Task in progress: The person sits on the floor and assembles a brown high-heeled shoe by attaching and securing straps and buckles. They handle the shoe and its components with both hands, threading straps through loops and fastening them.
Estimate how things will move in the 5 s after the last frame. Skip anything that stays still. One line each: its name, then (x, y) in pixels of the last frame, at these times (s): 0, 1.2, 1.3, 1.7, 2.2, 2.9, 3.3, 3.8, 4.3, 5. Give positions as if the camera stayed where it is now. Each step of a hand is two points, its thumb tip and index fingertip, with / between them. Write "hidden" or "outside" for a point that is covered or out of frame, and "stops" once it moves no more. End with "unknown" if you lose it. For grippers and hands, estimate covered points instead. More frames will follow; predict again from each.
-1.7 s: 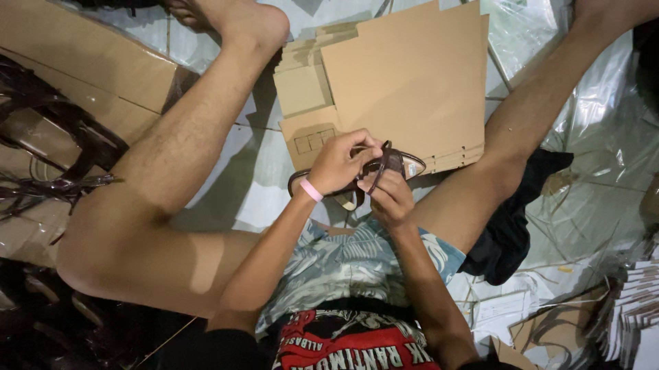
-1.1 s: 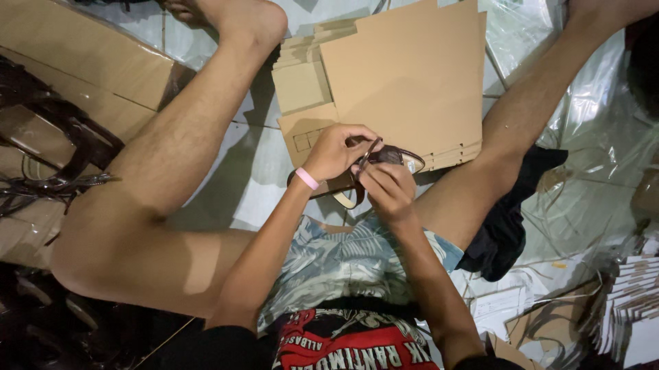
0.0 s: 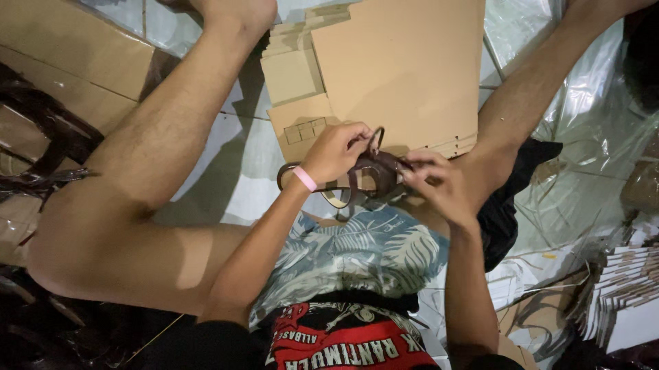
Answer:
brown high-heeled sandal with thin straps: (356, 177) (344, 151) (346, 152) (347, 153) (346, 153) (349, 150) (348, 151) (350, 156) stops
left hand: (367, 143)/(369, 145) (358, 121)/(357, 115) (361, 132)/(355, 111) (359, 146)/(357, 107) (349, 127)/(352, 120) (352, 120)/(353, 112) (352, 120)/(352, 112) (349, 132)/(349, 126) (353, 134)/(349, 127) (357, 131)/(349, 132)
right hand: (408, 177)/(410, 180) (365, 138)/(369, 132) (367, 139)/(369, 132) (369, 145)/(371, 143) (368, 143)/(369, 140) (366, 138)/(370, 136) (365, 138)/(369, 137) (362, 152)/(367, 148) (363, 152)/(365, 151) (366, 156)/(367, 156)

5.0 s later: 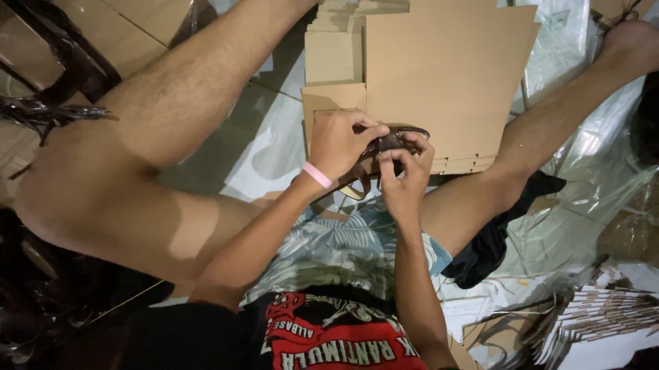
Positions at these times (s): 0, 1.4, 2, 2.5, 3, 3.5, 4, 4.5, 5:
brown high-heeled sandal with thin straps: (369, 156) (381, 122) (377, 121) (376, 140) stops
left hand: (384, 129)/(374, 128) (408, 97)/(395, 97) (403, 103)/(391, 81) (386, 132)/(388, 113) (385, 120)/(383, 107) (384, 124)/(386, 113) (380, 123)/(386, 114) (381, 145)/(373, 112) (381, 132)/(379, 113)
right hand: (385, 156)/(385, 157) (393, 152)/(387, 156) (391, 149)/(387, 149) (389, 150)/(398, 142) (391, 143)/(392, 136) (392, 132)/(398, 127) (386, 142)/(396, 132) (392, 177)/(394, 174) (409, 194)/(404, 191)

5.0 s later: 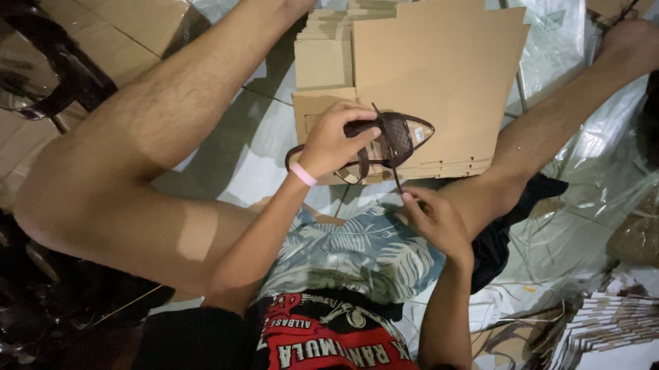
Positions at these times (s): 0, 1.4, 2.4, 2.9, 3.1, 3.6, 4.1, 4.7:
left hand: (375, 136)/(372, 117) (381, 121)/(377, 120) (374, 145)/(374, 107) (373, 147)/(388, 121) (375, 148)/(388, 122) (375, 146)/(388, 119) (376, 140)/(385, 107) (374, 141)/(377, 100)
right hand: (406, 197)/(401, 194) (383, 152)/(384, 149) (379, 156)/(393, 146) (376, 156)/(389, 144) (381, 160)/(394, 150) (380, 149)/(393, 142) (385, 172)/(390, 169) (387, 148)/(398, 139)

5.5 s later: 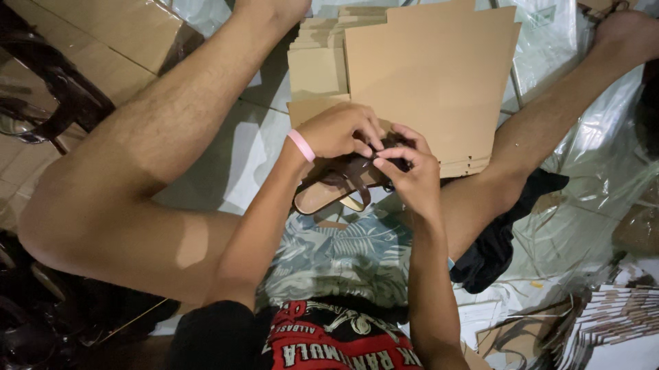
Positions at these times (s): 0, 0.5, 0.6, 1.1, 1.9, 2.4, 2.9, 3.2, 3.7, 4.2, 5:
brown high-heeled sandal with thin straps: (357, 175) (363, 168) (364, 166) (362, 169) (365, 163) (382, 156) (373, 151) (366, 155) (369, 157) (364, 157) (362, 154)
left hand: (368, 158)/(381, 148) (383, 150)/(385, 143) (385, 149)/(388, 141) (386, 147)/(391, 143) (388, 144)/(392, 139) (383, 143)/(399, 137) (381, 138)/(384, 123) (369, 128)/(369, 115) (375, 120)/(374, 117) (381, 123)/(377, 107) (364, 111)/(361, 107)
right hand: (378, 165)/(381, 155) (392, 157)/(395, 152) (395, 153)/(397, 150) (393, 150)/(396, 151) (405, 142)/(403, 146) (409, 154)/(414, 147) (413, 143)/(411, 133) (391, 158)/(399, 135) (380, 155)/(398, 139) (376, 157)/(396, 139) (395, 164)/(391, 165)

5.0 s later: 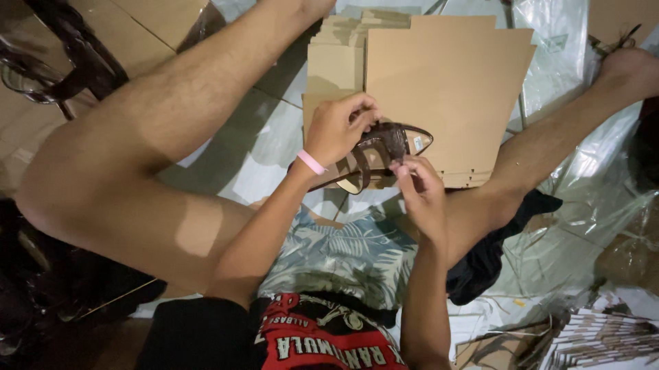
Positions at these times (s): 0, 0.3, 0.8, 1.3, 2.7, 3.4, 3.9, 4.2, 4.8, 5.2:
brown high-heeled sandal with thin straps: (369, 156) (367, 156) (368, 158) (367, 162) (366, 170) (370, 234) (395, 259) (412, 262) (421, 280) (410, 277)
left hand: (376, 113)/(373, 110) (378, 119)/(378, 116) (382, 127)/(379, 123) (381, 123)/(379, 118) (373, 154)/(373, 150) (379, 245)/(377, 240) (413, 276)/(419, 272) (428, 275)/(428, 270) (416, 281)/(429, 281) (413, 316)/(427, 292)
right hand: (400, 169)/(396, 170) (391, 166)/(387, 166) (389, 164)/(385, 163) (408, 232)/(405, 227) (375, 169)/(378, 165) (388, 231)/(410, 237) (406, 269)/(422, 263) (428, 273)/(436, 269) (488, 314)/(474, 301) (479, 295)/(467, 280)

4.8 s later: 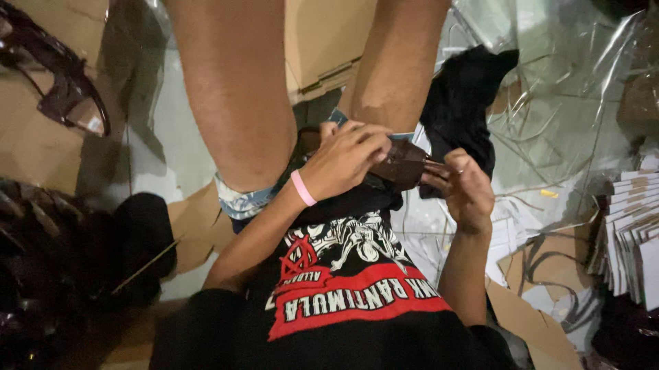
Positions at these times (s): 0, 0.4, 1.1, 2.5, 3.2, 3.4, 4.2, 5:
brown high-heeled sandal with thin straps: (386, 160) (374, 160) (389, 132) (389, 137) (390, 147) (387, 150) (392, 154) (377, 110)
left hand: (376, 158)/(385, 149) (376, 183)/(374, 147) (386, 129)/(383, 117) (376, 113)/(391, 100) (386, 132)/(389, 121) (386, 135)/(399, 121) (391, 160)/(391, 146) (352, 116)/(342, 112)
right hand: (469, 171)/(454, 168) (459, 163)/(445, 157) (387, 161)/(397, 156) (445, 216)/(433, 209) (408, 146)/(415, 131) (404, 139)/(414, 131) (445, 156)/(438, 144) (434, 182)/(432, 164)

